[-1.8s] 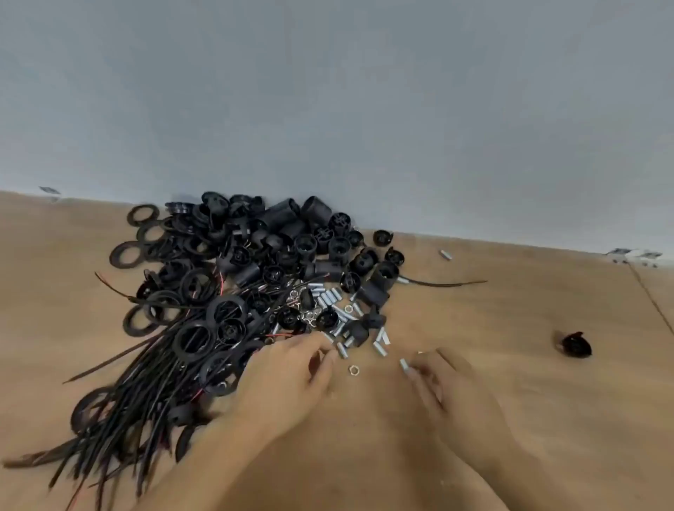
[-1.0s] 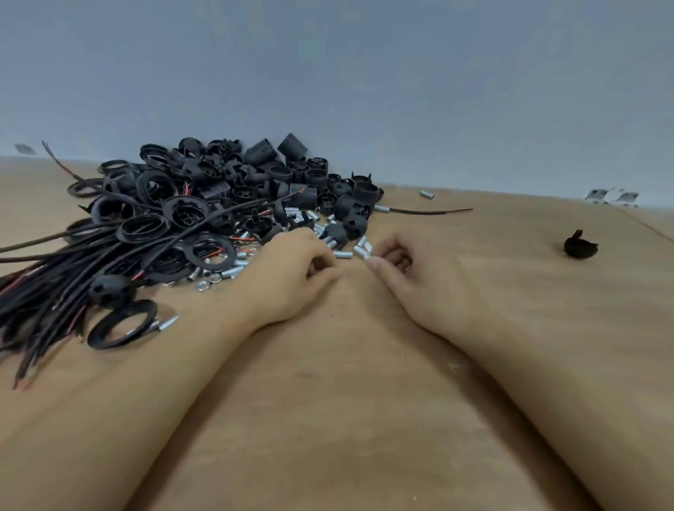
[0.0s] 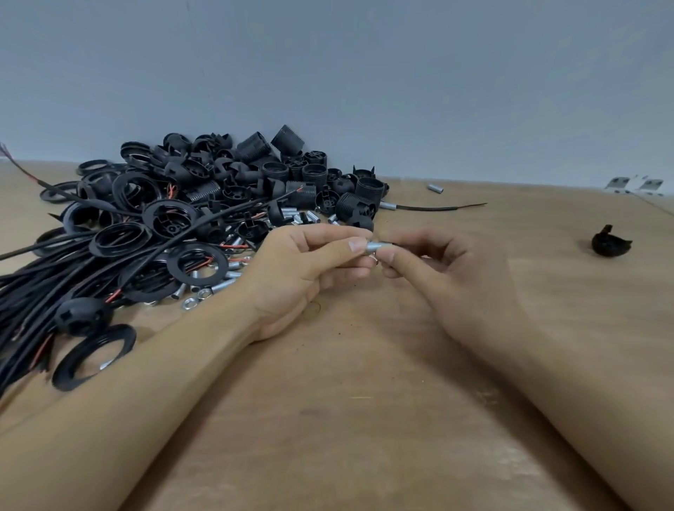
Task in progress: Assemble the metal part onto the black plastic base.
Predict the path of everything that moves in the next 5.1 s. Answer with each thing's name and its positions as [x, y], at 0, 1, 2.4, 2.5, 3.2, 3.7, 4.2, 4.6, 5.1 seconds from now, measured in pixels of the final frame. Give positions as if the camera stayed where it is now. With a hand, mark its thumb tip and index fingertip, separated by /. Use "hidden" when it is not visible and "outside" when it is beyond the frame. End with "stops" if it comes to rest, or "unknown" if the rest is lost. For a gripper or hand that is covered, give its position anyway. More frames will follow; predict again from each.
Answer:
silver threaded metal tube: [375, 247] [371, 246] [372, 256] [375, 251] [379, 255] [383, 258] [384, 256] [399, 243] [394, 247]
small silver hex nut: hidden [360, 245] [369, 254] [372, 250] [376, 255] [380, 258] [382, 257] [399, 244] [394, 247]
left hand: [355, 244]/[369, 240] [354, 241]/[369, 237] [361, 260]/[365, 230] [340, 247]/[358, 220] [273, 176]/[327, 187] [308, 196]/[344, 191] [324, 209]/[350, 201] [306, 236]/[304, 206] [315, 240]/[314, 237]
right hand: [379, 248]/[377, 236] [377, 252]/[371, 233] [379, 252]/[373, 259] [380, 250]/[378, 256] [383, 249]/[383, 259] [386, 250]/[383, 259] [387, 251]/[389, 260] [402, 239]/[401, 244] [397, 244]/[396, 244]

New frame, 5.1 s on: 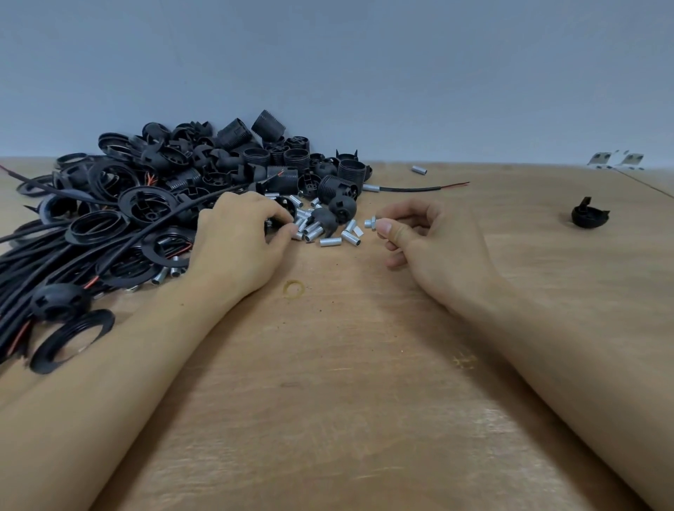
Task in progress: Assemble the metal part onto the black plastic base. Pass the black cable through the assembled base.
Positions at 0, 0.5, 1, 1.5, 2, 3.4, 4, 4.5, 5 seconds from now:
silver threaded metal tube: [372, 223] [368, 222] [358, 212] [368, 221] [363, 216] [373, 221] [364, 223] [356, 230] [350, 236]
small silver hex nut: [372, 223] [368, 222] [355, 213] [363, 220] [360, 216] [365, 221] [361, 223] hidden hidden
black plastic domed base: [282, 210] [269, 219] [338, 211] [346, 219] [345, 214] [350, 218] [348, 222] [341, 253] [334, 235]
black cable with red wire: hidden hidden hidden hidden hidden hidden hidden [172, 204] [173, 99]
black plastic domed cap with prongs: [60, 302] [60, 302] [60, 302] [60, 302] [60, 302] [60, 302] [60, 302] [60, 302] [36, 154]
left hand: [295, 222]/[295, 219] [295, 230]/[276, 199] [349, 231]/[340, 185] [359, 242]/[348, 190] [359, 236]/[346, 186] [363, 237]/[347, 192] [361, 243]/[351, 197] [349, 256]/[329, 242] [344, 256]/[324, 213]
right hand: [375, 221]/[373, 220] [372, 223]/[369, 214] [362, 210]/[362, 202] [374, 195]/[381, 251] [367, 197]/[371, 237] [374, 184]/[371, 258] [362, 221]/[370, 250] [218, 176]/[213, 176] [204, 100]/[200, 104]

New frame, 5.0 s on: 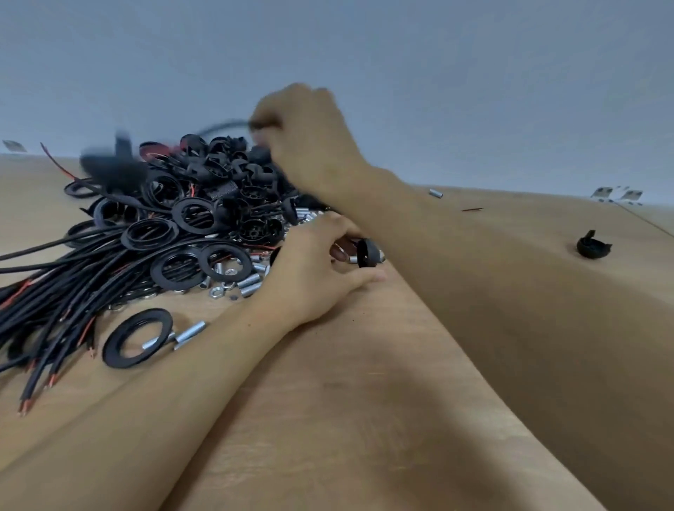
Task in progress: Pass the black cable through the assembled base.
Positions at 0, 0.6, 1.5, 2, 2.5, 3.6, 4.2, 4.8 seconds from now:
silver threaded metal tube: [381, 255] hidden hidden hidden hidden hidden hidden [453, 223]
black plastic domed base: [366, 253] [334, 219] [366, 245] [369, 245] [364, 240] [364, 239] [373, 237] [473, 224]
black cable with red wire: [234, 125] [469, 203] [479, 208] [517, 187] [530, 179] [518, 187] [465, 228] [429, 227]
left hand: [375, 272]/[359, 233] [337, 192]/[343, 202] [359, 217]/[380, 233] [363, 215]/[382, 230] [357, 211]/[375, 226] [356, 210]/[375, 228] [372, 217]/[356, 227] [367, 237]/[374, 238]
right hand: [261, 128]/[255, 130] [518, 177]/[507, 191] [489, 188]/[472, 194] [476, 188]/[465, 193] [473, 187]/[462, 192] [462, 191]/[456, 197] [421, 212]/[400, 228] [469, 202]/[469, 213]

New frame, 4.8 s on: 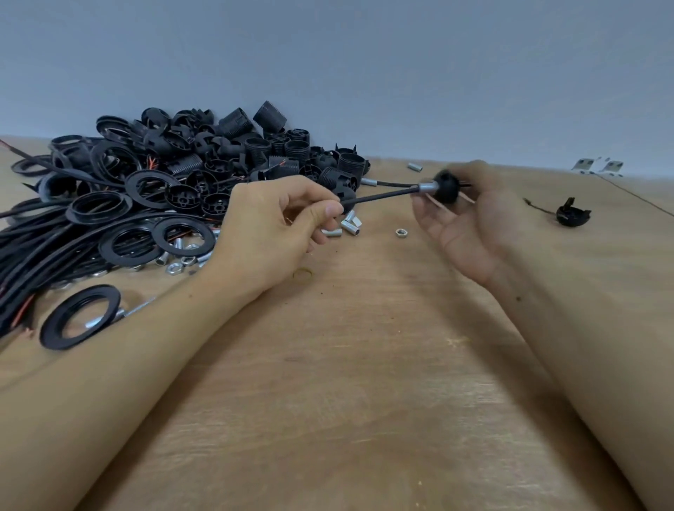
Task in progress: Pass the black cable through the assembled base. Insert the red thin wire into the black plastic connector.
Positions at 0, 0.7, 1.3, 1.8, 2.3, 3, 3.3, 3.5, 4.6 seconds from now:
black plastic domed base: [447, 188] [535, 168] hidden hidden hidden [405, 225] [398, 228] [388, 235] [379, 239]
black cable with red wire: [400, 192] [493, 249] [521, 361] [505, 347] [501, 342] [492, 351] [371, 204] [362, 214] [359, 221]
black threaded socket connector: hidden [331, 181] [331, 181] [345, 174] [334, 107] [312, 229] [316, 239] [318, 240] [320, 243]
left hand: [335, 203]/[342, 204] [261, 189]/[255, 173] [239, 180]/[245, 168] [330, 174]/[356, 163] [336, 124]/[329, 87] [323, 247]/[328, 214] [348, 249]/[340, 230] [339, 244]/[337, 230] [335, 257]/[338, 242]
right hand: [442, 165]/[442, 176] [550, 126]/[537, 103] [408, 189]/[402, 199] [402, 187]/[404, 196] [413, 179]/[413, 186] [356, 204]/[353, 212] [346, 207]/[345, 216] [340, 216]/[337, 226] [336, 231]/[335, 235]

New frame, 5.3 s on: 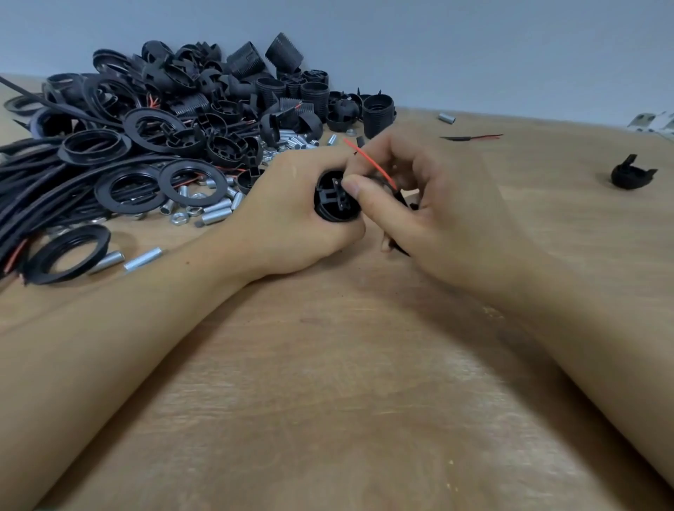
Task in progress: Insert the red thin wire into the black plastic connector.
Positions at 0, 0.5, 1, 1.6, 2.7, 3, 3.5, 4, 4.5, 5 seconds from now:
black plastic domed base: [400, 237] hidden hidden [432, 236] hidden hidden hidden hidden [426, 246] hidden
black cable with red wire: [396, 191] [349, 174] [417, 197] [369, 160] [409, 182] [414, 180] [402, 183] [351, 194] [360, 182] [413, 205]
black threaded socket connector: [337, 197] [334, 186] [336, 189] [338, 194] [350, 209] [349, 195] [344, 202] [341, 200] [347, 209] [346, 211]
left hand: [350, 218]/[361, 206] [371, 205]/[348, 176] [372, 206]/[352, 185] [373, 219]/[354, 193] [395, 240]/[354, 188] [390, 210]/[377, 156] [373, 224]/[367, 175] [373, 222]/[362, 177] [379, 224]/[372, 179] [380, 227]/[378, 178]
right hand: [352, 180]/[353, 183] [371, 171]/[351, 163] [368, 188]/[366, 191] [379, 164]/[367, 161] [358, 172]/[365, 177] [359, 169]/[364, 173] [353, 180]/[363, 185] [364, 194]/[361, 201] [367, 182]/[360, 182] [367, 201]/[365, 204]

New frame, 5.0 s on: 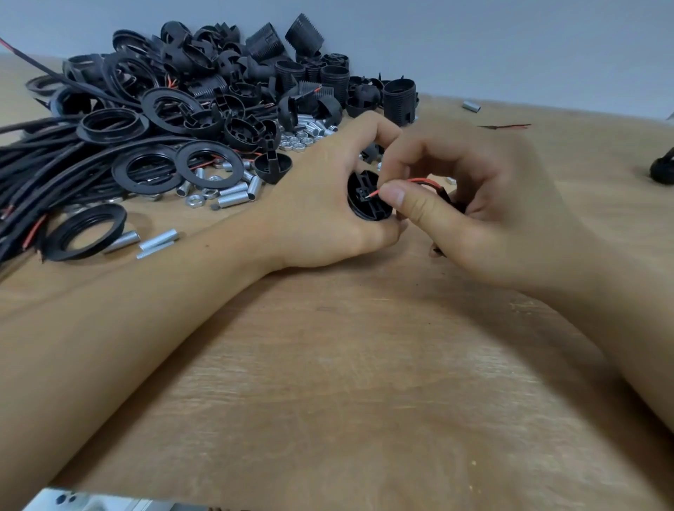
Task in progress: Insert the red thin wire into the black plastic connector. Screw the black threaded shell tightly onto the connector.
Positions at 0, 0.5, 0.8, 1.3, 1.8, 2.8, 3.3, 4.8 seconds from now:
black plastic domed base: hidden hidden hidden hidden [478, 227] [444, 165] [408, 167] [396, 169]
black cable with red wire: [440, 191] [444, 196] [435, 200] [423, 182] [597, 310] [641, 291] hidden hidden
black threaded socket connector: [368, 195] [372, 196] [366, 195] [368, 194] [379, 184] [367, 175] [368, 170] [358, 163]
left hand: [401, 214]/[402, 162] [396, 212]/[407, 166] [396, 213]/[403, 166] [397, 220]/[394, 150] [413, 221]/[379, 159] [391, 199]/[367, 144] [381, 186]/[378, 130] [344, 114]/[368, 124]
right hand: [390, 186]/[388, 189] [388, 186]/[387, 191] [380, 193]/[379, 197] [379, 184]/[383, 188] [486, 138]/[479, 162] [441, 169]/[426, 136] [388, 171]/[397, 165] [376, 201]/[374, 159]

